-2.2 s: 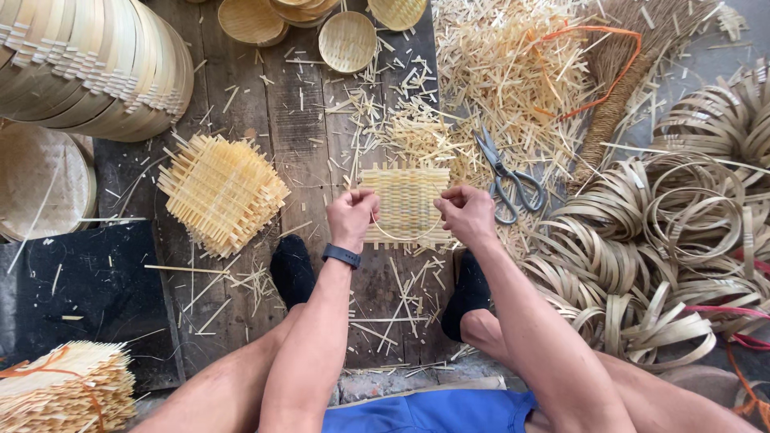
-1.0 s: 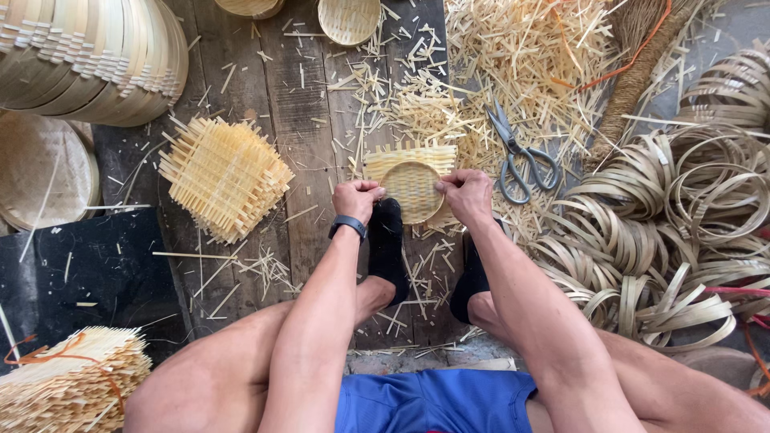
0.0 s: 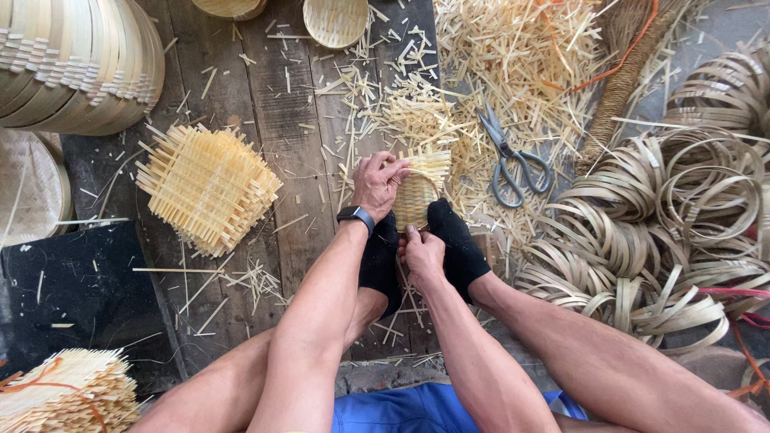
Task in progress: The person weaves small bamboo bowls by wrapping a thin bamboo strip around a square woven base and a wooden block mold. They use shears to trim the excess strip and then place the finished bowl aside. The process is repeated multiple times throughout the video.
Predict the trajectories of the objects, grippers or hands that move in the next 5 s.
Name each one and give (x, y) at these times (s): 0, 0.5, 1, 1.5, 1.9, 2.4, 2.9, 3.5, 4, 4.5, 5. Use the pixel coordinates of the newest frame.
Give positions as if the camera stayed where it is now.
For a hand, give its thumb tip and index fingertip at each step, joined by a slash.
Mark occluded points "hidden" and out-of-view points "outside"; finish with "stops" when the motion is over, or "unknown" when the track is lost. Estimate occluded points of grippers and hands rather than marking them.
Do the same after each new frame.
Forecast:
gray metal shears: (510, 161) (510, 161) (510, 161) (510, 161) (491, 158) (496, 174) (483, 200) (462, 186) (462, 185) stops
round wooden mold with block handle: hidden hidden hidden (393, 194) (396, 201) (400, 191) stops
woven bamboo bowl base: (415, 190) (406, 196) (408, 195) (394, 196) (398, 201) (402, 191) stops
left hand: (408, 174)/(407, 164) (401, 165)/(397, 170) (398, 165)/(398, 166) (400, 226)/(400, 222) (408, 208)/(403, 182) (401, 206)/(415, 182) (403, 209)/(407, 182) (410, 209)/(406, 181) (419, 204)/(416, 183) (412, 208)/(405, 180) (403, 213)/(409, 177)
right hand: (409, 224)/(403, 237) (431, 184)/(436, 189) (424, 175)/(435, 183) (522, 181)/(529, 175) (493, 195)/(506, 179) (465, 204)/(472, 214) (467, 220)/(482, 218) (469, 203)/(490, 192) (469, 204)/(492, 188) (466, 200)/(484, 189) (484, 189)/(490, 188)

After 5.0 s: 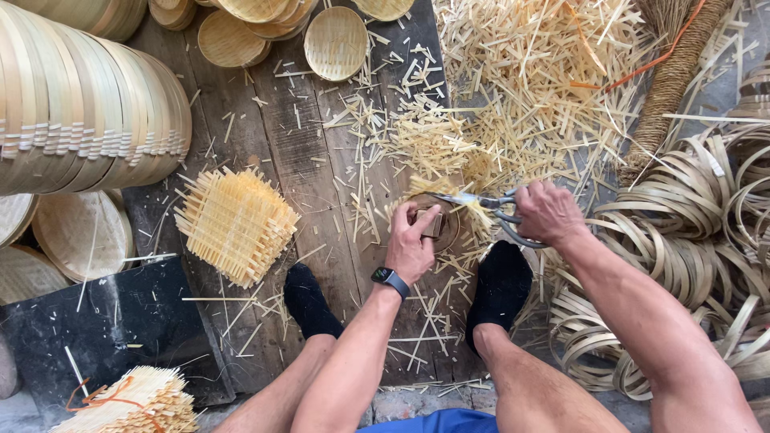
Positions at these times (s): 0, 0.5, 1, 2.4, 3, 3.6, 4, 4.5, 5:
gray metal shears: (487, 204) (491, 206) (491, 206) (524, 174) (525, 181) stops
round wooden mold with block handle: (428, 221) (427, 220) (426, 222) (428, 230) (432, 228) (432, 236) (444, 235) (480, 229) (445, 232)
woven bamboo bowl base: (430, 216) (427, 220) (427, 222) (429, 228) (434, 229) (432, 236) (432, 231) (405, 207) outside
thin bamboo rim ring: hidden (427, 220) (426, 222) (429, 228) (433, 229) (432, 236) (434, 231) (407, 206) outside
left hand: (428, 239)/(432, 204) (435, 240)/(432, 210) (443, 240)/(427, 205) (410, 220)/(400, 207) (407, 216)/(411, 214) (412, 245)/(415, 242) (421, 217)/(425, 209) (384, 173)/(389, 173) (428, 217)/(432, 231)
right hand: (525, 204)/(533, 202) (513, 215)/(532, 202) (522, 209)/(533, 200) (518, 211)/(546, 186) (461, 225)/(459, 230) (457, 230)/(463, 241) (451, 235)/(462, 239) (497, 219)/(487, 226) (473, 229)/(453, 227)

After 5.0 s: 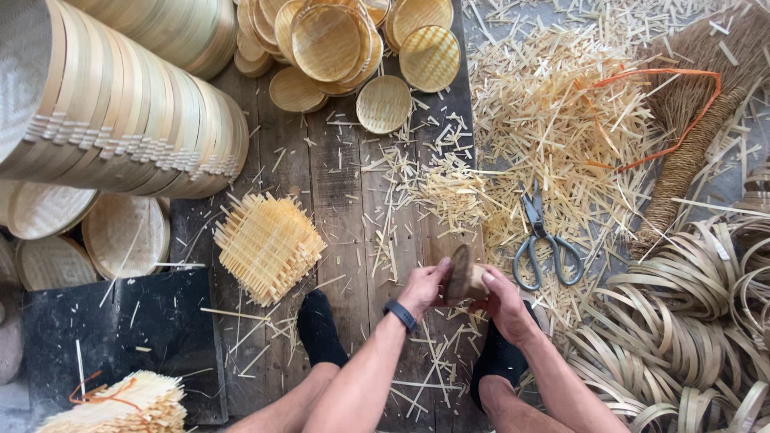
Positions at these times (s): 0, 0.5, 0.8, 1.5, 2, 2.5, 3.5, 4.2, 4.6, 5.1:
round wooden mold with block handle: (463, 275) (441, 270) (443, 268) (445, 267) hidden hidden hidden hidden hidden hidden
woven bamboo bowl base: (269, 245) (269, 245) (263, 244) (300, 221) (448, 269) (449, 262) (467, 264) stops
thin bamboo rim ring: hidden hidden hidden hidden hidden hidden (606, 370) (507, 410) (493, 354) (465, 326)
left hand: (448, 259)/(450, 273) (287, 246)/(263, 245) (250, 274)/(240, 277) (275, 246)/(261, 242) (415, 267)/(407, 260) (416, 265)/(406, 252) (586, 339)/(586, 300) (446, 276)/(457, 341) (433, 272)/(459, 304) (438, 273)/(428, 289)
right hand: (491, 275)/(472, 271) (461, 279)/(457, 279) (467, 279)/(464, 283) (482, 270)/(477, 272) (474, 269)/(476, 263) (490, 260)/(500, 251) (660, 355)/(654, 337) (482, 373)/(475, 362) (481, 310)/(483, 294) (498, 289)/(512, 322)

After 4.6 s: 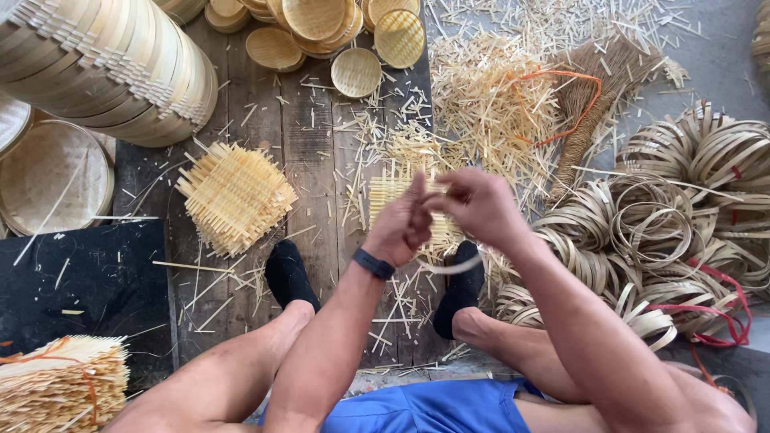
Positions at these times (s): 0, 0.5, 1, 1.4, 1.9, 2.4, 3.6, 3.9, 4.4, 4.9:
woven bamboo bowl base: (407, 208) (407, 208) (407, 208) (407, 208) (407, 208) (407, 208) (407, 208) (421, 195) (419, 202) (417, 205)
thin bamboo rim ring: (449, 235) (425, 221) (425, 215) (416, 204) (412, 213) (409, 210) (412, 216) (415, 205) (414, 210) (412, 214)
left hand: (401, 172)/(420, 202) (401, 181)/(393, 194) (393, 177)/(392, 197) (391, 193)/(387, 194) (383, 213)/(379, 208) (382, 209)/(379, 203) (388, 205)/(380, 207) (411, 182)/(408, 173) (412, 182)/(408, 188) (412, 185)/(408, 191)
right hand: (442, 194)/(442, 184) (453, 182)/(462, 209) (461, 181)/(466, 209) (447, 201)/(449, 197) (439, 208)/(440, 206) (440, 205)/(440, 202) (438, 212)/(441, 208) (415, 220)/(409, 238) (406, 232)/(404, 248) (433, 195)/(436, 204)

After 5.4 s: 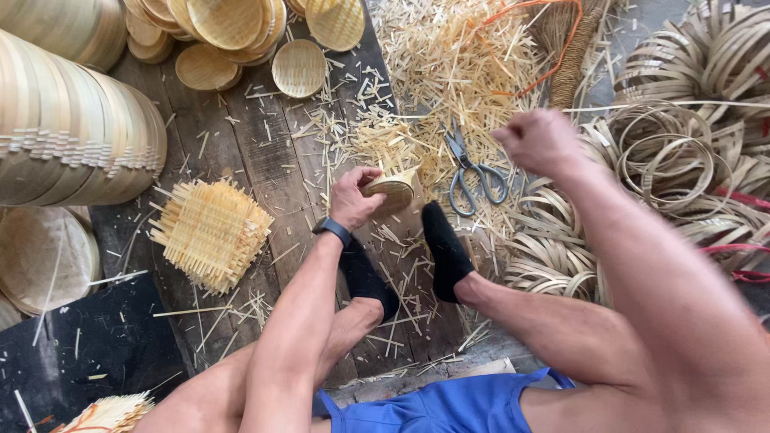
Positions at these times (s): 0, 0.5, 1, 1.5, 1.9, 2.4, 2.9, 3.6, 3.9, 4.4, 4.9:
gray metal shears: (469, 172) (462, 178) (467, 196) (436, 210) (431, 203) (437, 201) (439, 199) (428, 200) stops
round wooden mold with block handle: (387, 196) (381, 220) (379, 218) (385, 212) (388, 212) (382, 209) (385, 214) stops
woven bamboo bowl base: (390, 189) (384, 219) (381, 214) (383, 208) (386, 208) (381, 206) (385, 210) stops
thin bamboo rim ring: (389, 192) hidden hidden hidden hidden hidden hidden hidden hidden hidden (382, 215)
left hand: (380, 199)/(377, 177) (388, 234)/(368, 212) (389, 222)/(391, 192) (394, 224)/(377, 199) (387, 227)/(386, 200) (390, 222)/(377, 195) (381, 229)/(385, 204) (386, 227)/(382, 204) (375, 231)/(384, 206) (390, 229)/(381, 203) (375, 233)/(391, 207)
right hand: (495, 137)/(510, 148) (463, 209)/(481, 188) (466, 228)/(478, 218) (459, 224)/(464, 207) (459, 208)/(464, 200) (462, 205)/(467, 200) (461, 204)/(471, 195) (454, 203)/(461, 194) (441, 213)/(461, 191) (442, 215)/(457, 194) (454, 202)/(459, 196)

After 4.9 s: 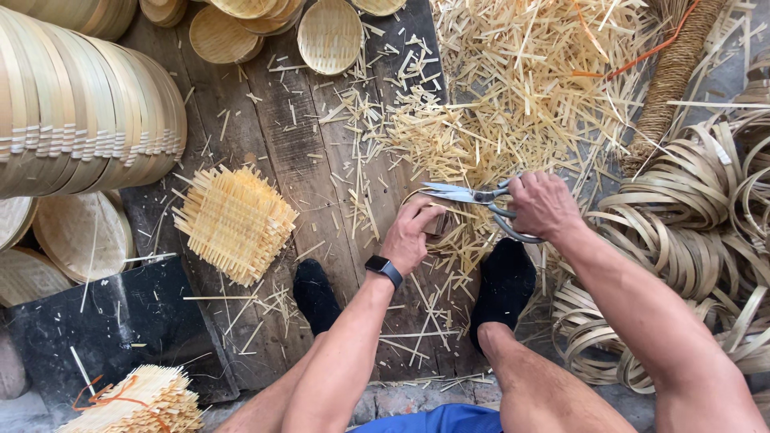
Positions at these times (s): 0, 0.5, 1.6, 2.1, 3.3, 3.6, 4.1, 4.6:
gray metal shears: (482, 198) (478, 199) (535, 168) stops
round wooden mold with block handle: (430, 216) (425, 217) (434, 239) (431, 223) (470, 225) (459, 224) (421, 226) (420, 223)
woven bamboo bowl base: (430, 216) (425, 217) (434, 234) (431, 223) (395, 159) outside stops
thin bamboo rim ring: (430, 216) (425, 216) (434, 234) (431, 223) (394, 159) outside hidden hidden
square woven bamboo mat: hidden hidden hidden hidden (230, 228) (230, 228) (230, 228) (203, 220)
left hand: (419, 233)/(441, 208) (436, 237)/(449, 212) (419, 213)/(419, 205) (408, 230)/(415, 230) (353, 148)/(361, 146) (413, 184)/(416, 199) (276, 213)/(258, 212) (191, 238)/(189, 245)
right hand: (518, 199)/(525, 192) (497, 214)/(519, 191) (455, 224)/(456, 223) (453, 225)/(456, 230) (487, 215)/(482, 219) (477, 222)/(468, 220) (446, 226)/(440, 224) (449, 225)/(445, 232)

